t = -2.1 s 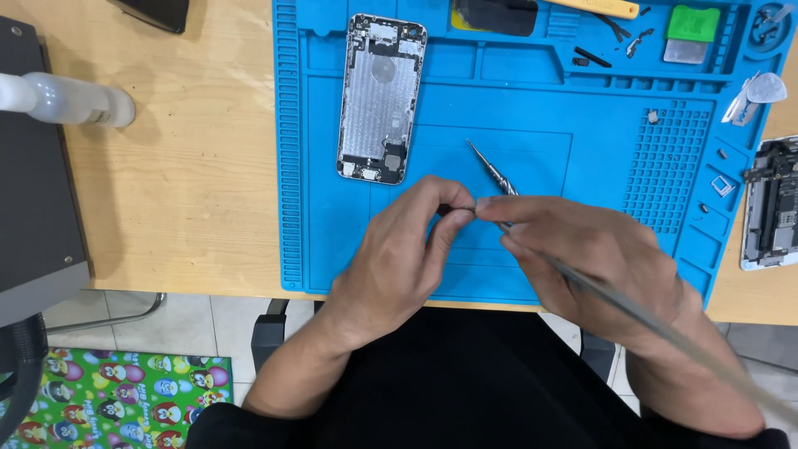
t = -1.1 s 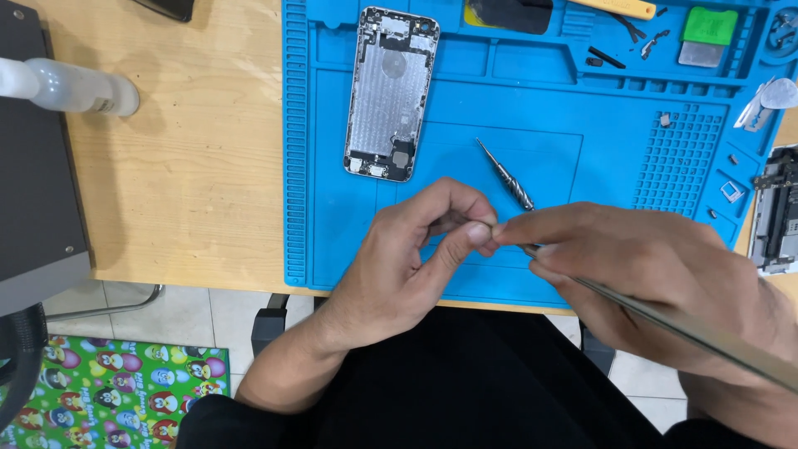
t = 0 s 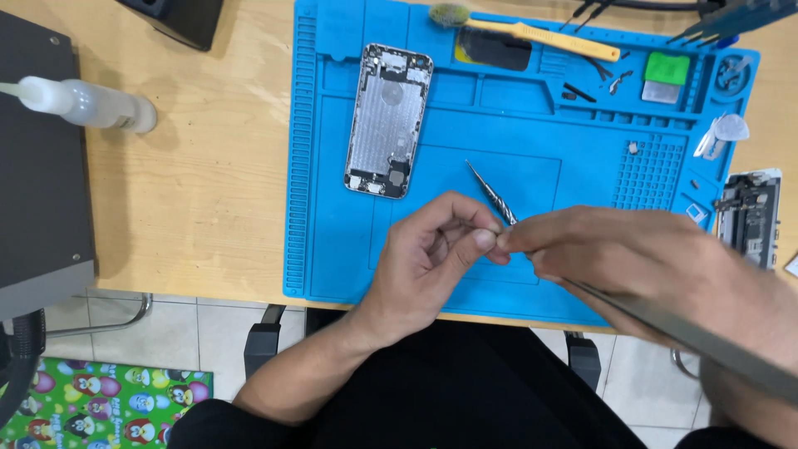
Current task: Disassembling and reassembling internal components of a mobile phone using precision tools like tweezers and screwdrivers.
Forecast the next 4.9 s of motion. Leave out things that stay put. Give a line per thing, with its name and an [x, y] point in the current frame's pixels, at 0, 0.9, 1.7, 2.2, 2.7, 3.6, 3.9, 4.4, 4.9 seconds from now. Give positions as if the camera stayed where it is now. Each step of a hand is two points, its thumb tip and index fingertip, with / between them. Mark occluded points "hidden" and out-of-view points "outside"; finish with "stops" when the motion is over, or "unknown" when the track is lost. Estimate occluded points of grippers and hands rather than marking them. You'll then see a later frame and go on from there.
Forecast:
long metal tweezers: [661, 322] [644, 357] [647, 336] [639, 337] [623, 346] [640, 325] [641, 322] [670, 271] [607, 289]
tiny metal phone button: [497, 234] [517, 270] [515, 249] [510, 247] [511, 237] [512, 229] [506, 227] [509, 236] [510, 250]
left hand: [489, 237]/[498, 233] [514, 282]/[507, 268] [519, 259]/[513, 246] [511, 255]/[507, 245] [511, 245]/[510, 237] [509, 240]/[511, 234] [503, 237]/[505, 232] [505, 248]/[507, 239] [510, 266]/[515, 258]
right hand: [547, 284]/[529, 264] [591, 338]/[615, 324] [588, 314]/[605, 298] [575, 315]/[589, 301] [564, 301]/[580, 290] [570, 279]/[596, 279] [561, 270]/[579, 268] [659, 270]/[659, 258] [514, 253]/[512, 247]

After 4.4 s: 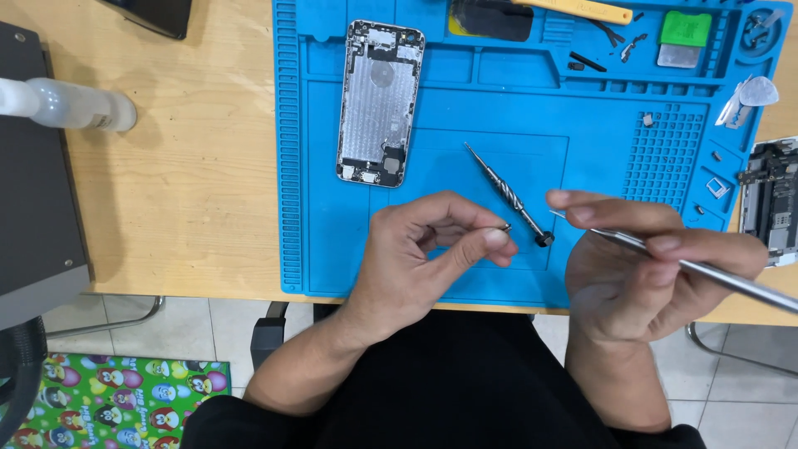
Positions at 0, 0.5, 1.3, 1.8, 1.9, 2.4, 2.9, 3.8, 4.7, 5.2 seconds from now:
long metal tweezers: [683, 262] [613, 281] [655, 329] [644, 309] [630, 295] [633, 134] [508, 185] [586, 223] [567, 223] [564, 222]
silver phone rear housing: [380, 105] [380, 105] [380, 105] [380, 105] [380, 105] [380, 105] [431, 118] [425, 224] stops
silver precision screwdriver: [507, 195] [507, 195] [507, 195] [507, 195] [507, 195] [507, 195] [514, 189] [552, 149] stops
tiny metal phone button: [505, 228] [506, 243] [519, 261] [514, 248] [507, 239] hidden hidden hidden hidden hidden
left hand: [500, 242]/[503, 231] [506, 262]/[512, 252] [513, 275]/[513, 265] [509, 265]/[510, 246] [501, 254]/[501, 242] [334, 117]/[335, 113] [420, 84]/[408, 86] [430, 204]/[439, 195] [446, 195]/[449, 190] [447, 196]/[450, 191]
right hand: [670, 262]/[671, 247] [512, 245]/[510, 238] [526, 259]/[520, 254] [523, 252]/[513, 243] [512, 245]/[508, 233] [586, 140]/[596, 165] [513, 205]/[534, 208] [523, 206]/[524, 204] [498, 205]/[496, 205] [500, 205]/[501, 204]

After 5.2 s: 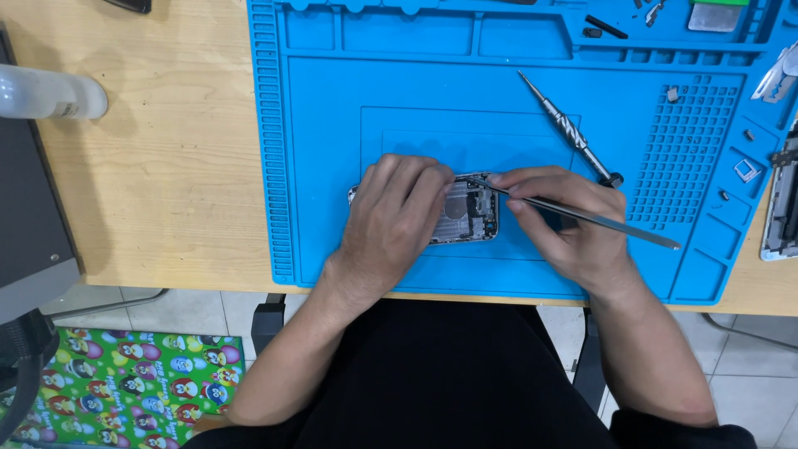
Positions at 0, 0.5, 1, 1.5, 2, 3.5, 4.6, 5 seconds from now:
long metal tweezers: [577, 213] [580, 232] [571, 228] [573, 232] [569, 242] [548, 272] [557, 265] [557, 263]
left hand: [449, 182]/[451, 178] [441, 201]/[450, 192] [439, 208]/[447, 198] [442, 217]/[448, 209] [444, 222]/[445, 215] [455, 184]/[463, 177] [455, 178]/[467, 160] [446, 189]/[452, 181]
right hand: [506, 193]/[508, 193] [508, 204]/[511, 204] [502, 197]/[502, 199] [508, 202]/[509, 203] [505, 208]/[505, 210] [493, 226]/[489, 226] [496, 221]/[492, 218] [495, 220]/[490, 217]

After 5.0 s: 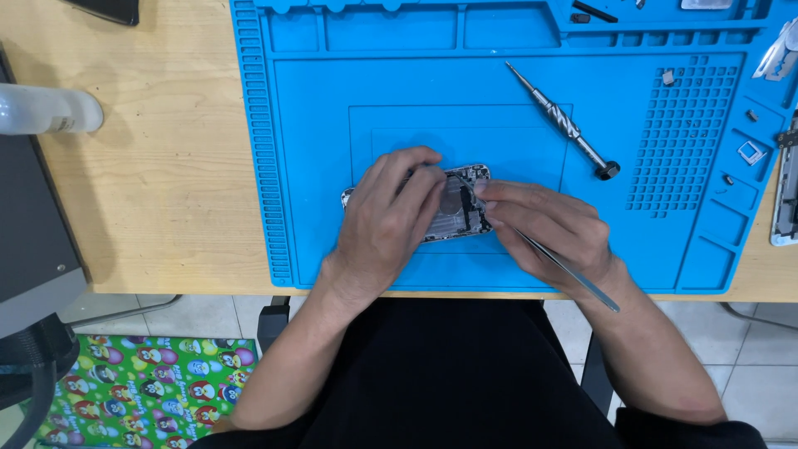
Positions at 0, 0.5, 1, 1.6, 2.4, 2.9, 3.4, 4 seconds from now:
long metal tweezers: [551, 256] [559, 232] [566, 197] [573, 197] [561, 203] [561, 207] [564, 208] [595, 206]
left hand: [438, 185]/[443, 177] [440, 188]/[442, 183] [441, 188]/[441, 181] [442, 189]/[445, 176] [443, 182]/[459, 170] [443, 183]/[459, 168] [444, 184]/[455, 161] [445, 180]/[450, 170]
right hand: [488, 214]/[482, 212] [489, 199]/[483, 196] [493, 178]/[487, 180] [500, 176]/[495, 178] [492, 183]/[487, 182] [490, 184]/[484, 187] [494, 180]/[487, 185] [524, 180]/[522, 183]

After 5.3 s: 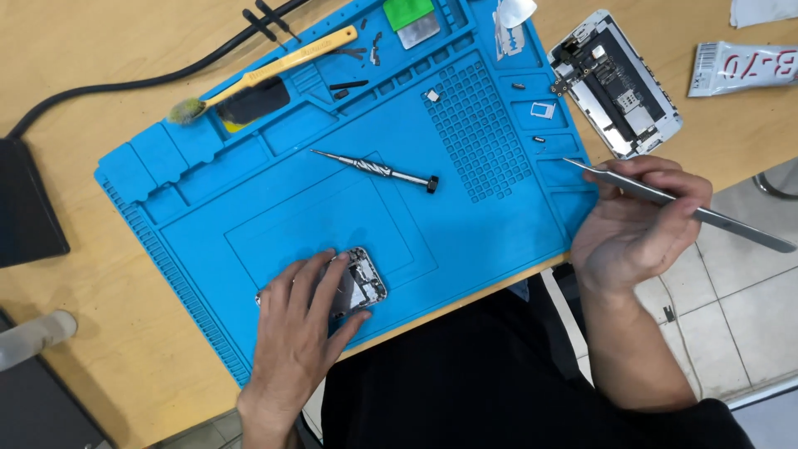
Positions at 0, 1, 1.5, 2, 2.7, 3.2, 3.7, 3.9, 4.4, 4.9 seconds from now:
long metal tweezers: [680, 206] [688, 214] [706, 241] [559, 170] [574, 160] [317, 197] [324, 194] [318, 201] [325, 184] [312, 248]
silver phone rear housing: [322, 291] [237, 232] stops
tiny dark phone button: [539, 140] [551, 127] hidden hidden hidden [258, 217] [279, 207] hidden hidden hidden
left hand: [368, 314]/[344, 255] [529, 129]/[537, 139] [427, 225]/[432, 212] [342, 277]/[345, 264] [337, 290]/[340, 281] [201, 266]/[197, 252] [247, 230]/[251, 222] [246, 233]/[254, 227] [180, 199]/[172, 193] [162, 202]/[153, 199]
right hand: [693, 199]/[657, 181] [706, 208]/[670, 183] [667, 213]/[644, 200] [550, 168]/[542, 156] [566, 148]/[564, 155] [280, 202]/[289, 201] [288, 205]/[289, 207] [277, 213]/[277, 223] [281, 163]/[286, 170] [294, 233]/[288, 232]

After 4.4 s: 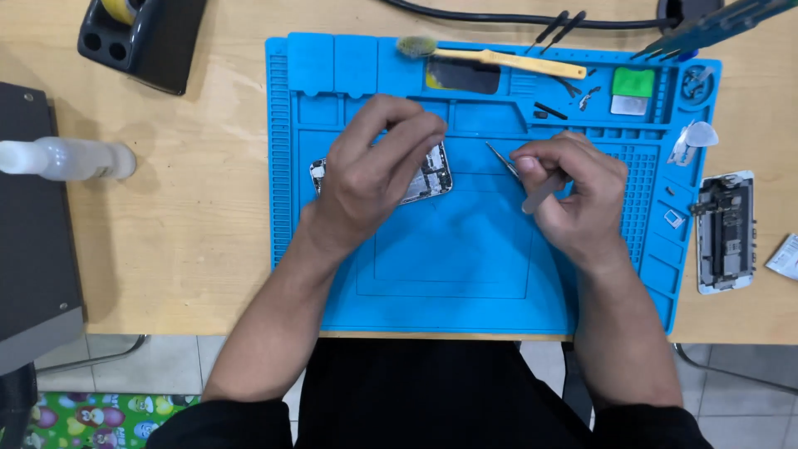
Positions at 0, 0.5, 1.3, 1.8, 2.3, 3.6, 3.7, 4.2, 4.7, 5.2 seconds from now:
long metal tweezers: [546, 190] [449, 229] [426, 214] [423, 233] [440, 215] [535, 201] [543, 205] [560, 246] [553, 252] [547, 248]
tiny dark phone button: hidden hidden hidden hidden hidden [483, 171] [490, 176] [491, 191] [494, 193] [491, 187]
left hand: [440, 133]/[452, 126] [429, 127]/[428, 120] [447, 140]/[452, 140] [452, 146]/[459, 144] [451, 142]/[458, 135] [476, 170]/[486, 169] [481, 174]/[494, 169] [491, 195]/[492, 180] [489, 192]/[488, 160] [487, 187]/[491, 166]
right hand: [516, 150]/[510, 157] [438, 207]/[434, 203] [437, 218]/[431, 214] [440, 212]/[430, 216] [448, 215]/[453, 195] [484, 171]/[482, 168] [488, 171]/[486, 171] [505, 187]/[502, 184] [502, 187]/[503, 187] [497, 184]/[497, 186]

